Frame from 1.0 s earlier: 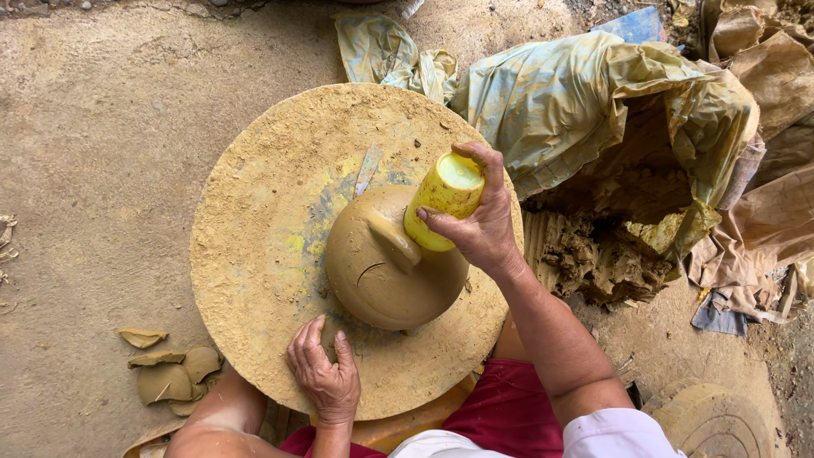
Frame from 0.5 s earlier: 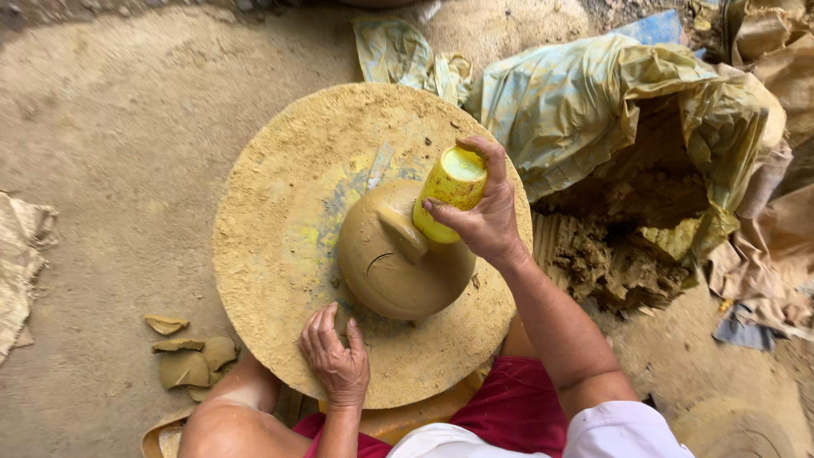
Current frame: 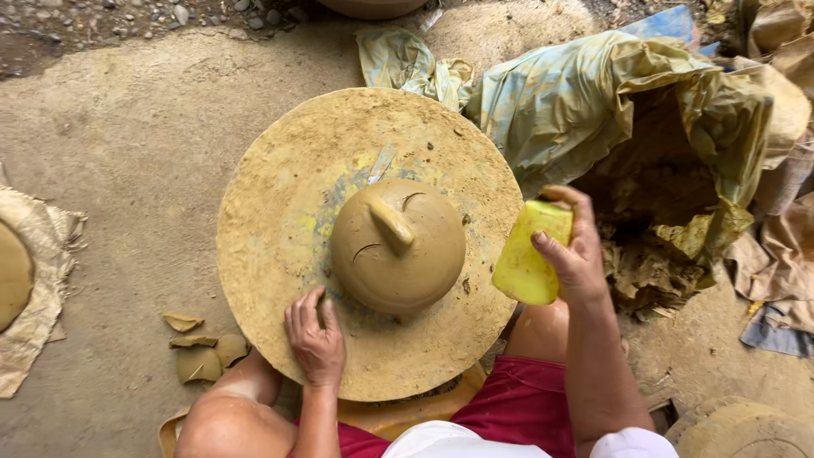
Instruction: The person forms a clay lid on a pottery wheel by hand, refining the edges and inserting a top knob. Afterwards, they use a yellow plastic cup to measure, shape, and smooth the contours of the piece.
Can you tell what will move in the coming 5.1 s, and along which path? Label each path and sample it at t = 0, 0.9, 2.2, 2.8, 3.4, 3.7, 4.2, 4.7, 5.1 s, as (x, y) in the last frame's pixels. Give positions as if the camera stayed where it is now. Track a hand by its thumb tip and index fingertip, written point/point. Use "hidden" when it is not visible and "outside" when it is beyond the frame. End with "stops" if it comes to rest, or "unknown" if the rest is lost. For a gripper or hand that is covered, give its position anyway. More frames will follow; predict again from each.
yellow plastic cup: (533, 252) (488, 265) (478, 312) (459, 324) outside outside (264, 417) (221, 453) (217, 455)
round pottery wheel: (370, 244) (373, 234) (389, 236) (374, 259) stops
domed clay lid with knob: (397, 247) (390, 245) (408, 248) (379, 265) stops
left hand: (326, 298)/(318, 287) (302, 239)/(295, 220) (316, 247)/(299, 219) (313, 277)/(248, 246) outside/(272, 439) outside (255, 424)/(233, 433) (227, 452)/outside outside
right hand: (536, 235)/(553, 191) (476, 249)/(485, 218) (473, 243)/(464, 231) (468, 347)/(468, 294) outside/(387, 417) (429, 405)/(421, 368) (434, 399)/(427, 370) (440, 378)/(432, 352) (445, 373)/(436, 345)

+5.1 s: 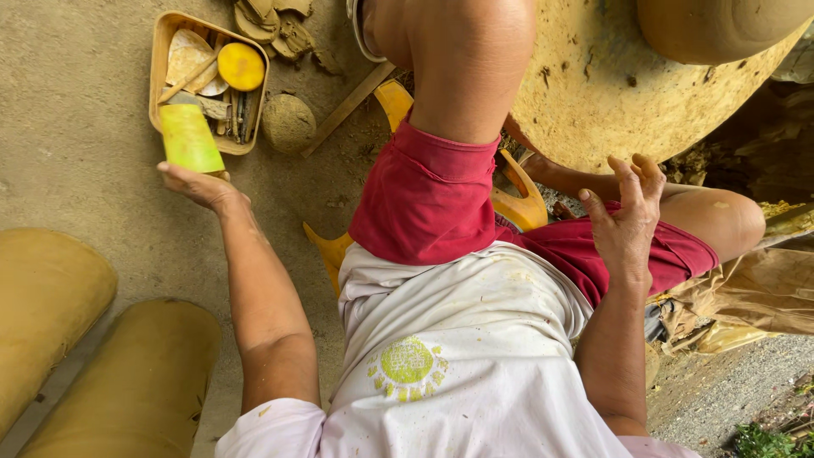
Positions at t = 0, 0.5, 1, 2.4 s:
yellow plastic cup: (191, 139) (200, 137) (217, 133) (206, 183)
left hand: (165, 161)/(170, 163) (196, 149)/(188, 161) (207, 145)/(168, 149) (280, 76)/(248, 61)
right hand: (582, 194)/(612, 160) (576, 202)/(611, 166) (575, 205)/(617, 162) (575, 241)/(610, 192)

